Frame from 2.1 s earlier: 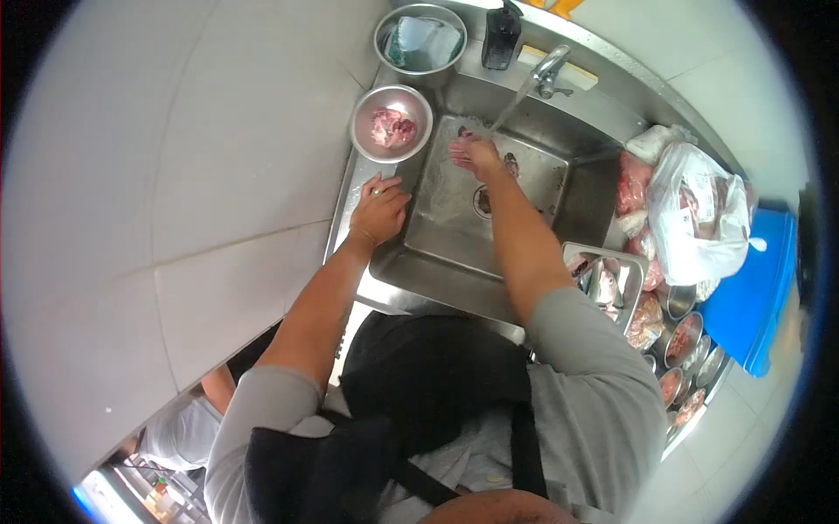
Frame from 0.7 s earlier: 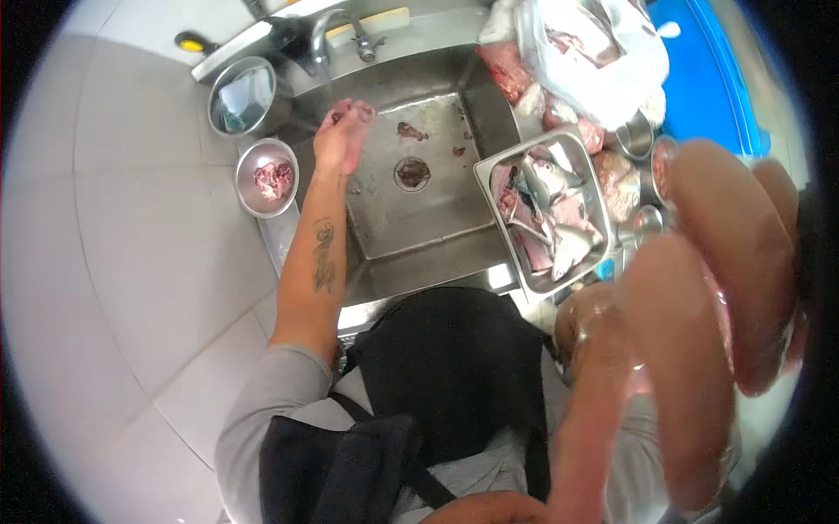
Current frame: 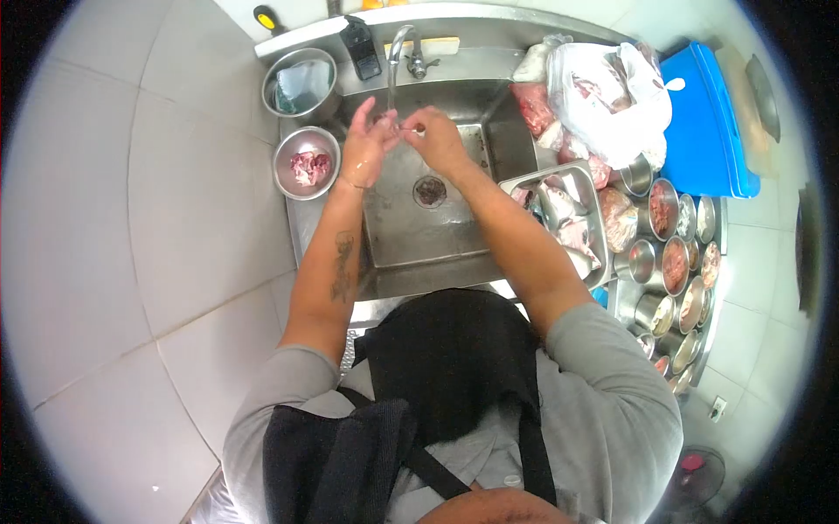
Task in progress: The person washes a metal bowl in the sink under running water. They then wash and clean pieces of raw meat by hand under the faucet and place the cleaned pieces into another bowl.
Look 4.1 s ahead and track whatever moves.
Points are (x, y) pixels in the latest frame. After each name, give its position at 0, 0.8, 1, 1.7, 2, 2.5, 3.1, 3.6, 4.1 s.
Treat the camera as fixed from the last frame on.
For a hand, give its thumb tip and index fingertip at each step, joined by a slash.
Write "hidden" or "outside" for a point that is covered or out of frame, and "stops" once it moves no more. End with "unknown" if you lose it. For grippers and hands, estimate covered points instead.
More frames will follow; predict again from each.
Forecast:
piece of raw pink and dark red offal: (391, 127) (385, 142) (388, 143) (378, 143) (359, 147) (387, 130) (388, 124) (376, 138) (392, 118)
left hand: (393, 126)/(378, 103) (383, 146)/(383, 117) (392, 147)/(389, 114) (379, 144)/(380, 128) (361, 150)/(359, 131) (387, 137)/(382, 107) (387, 124)/(392, 125) (368, 122)/(381, 123) (389, 113)/(396, 118)
right hand: (407, 132)/(406, 122) (428, 113)/(421, 111) (407, 140)/(406, 136) (437, 114)/(434, 111) (496, 70)/(494, 67) (405, 125)/(403, 109) (397, 122)/(397, 120) (438, 101)/(437, 92) (400, 112)/(395, 108)

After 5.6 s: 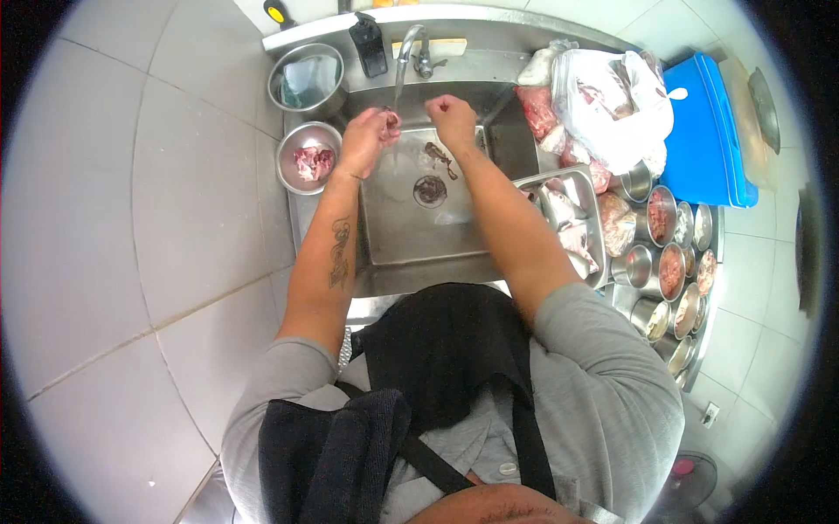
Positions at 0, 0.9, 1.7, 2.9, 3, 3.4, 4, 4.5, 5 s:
piece of raw pink and dark red offal: (389, 123) (386, 104) (389, 102) (387, 105) (384, 104) (394, 112) (392, 128) (404, 145) (407, 97)
left hand: (384, 113)/(395, 116) (378, 103)/(384, 96) (385, 92)/(387, 87) (386, 101)/(388, 94) (385, 100)/(385, 94) (381, 95)/(401, 97) (383, 115)/(393, 118) (398, 128)/(410, 130) (401, 88)/(404, 93)
right hand: (427, 112)/(428, 109) (407, 96)/(409, 96) (400, 109)/(396, 113) (407, 115)/(406, 114) (421, 112)/(419, 111) (429, 114)/(434, 91) (404, 122)/(397, 116) (411, 125)/(402, 136) (415, 88)/(404, 92)

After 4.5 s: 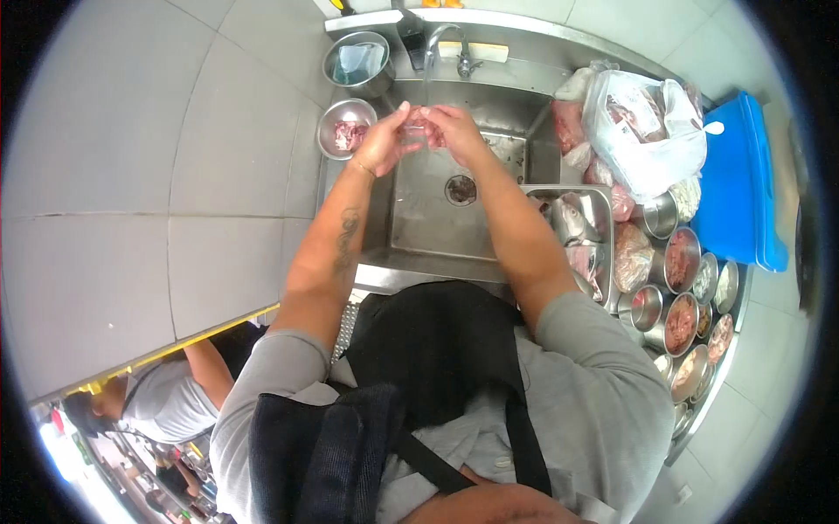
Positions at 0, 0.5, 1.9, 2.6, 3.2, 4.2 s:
piece of raw pink and dark red offal: (417, 126) (431, 86) (416, 97) (416, 102) (412, 102) (418, 92)
left hand: (411, 108)/(424, 113) (426, 78)/(430, 82) (406, 88)/(412, 89) (414, 93)/(419, 95) (404, 90)/(411, 91) (418, 91)/(417, 85)
right hand: (426, 109)/(419, 119) (438, 79)/(430, 82) (420, 92)/(422, 86) (420, 96)/(417, 88) (437, 91)/(436, 88) (427, 90)/(424, 87)

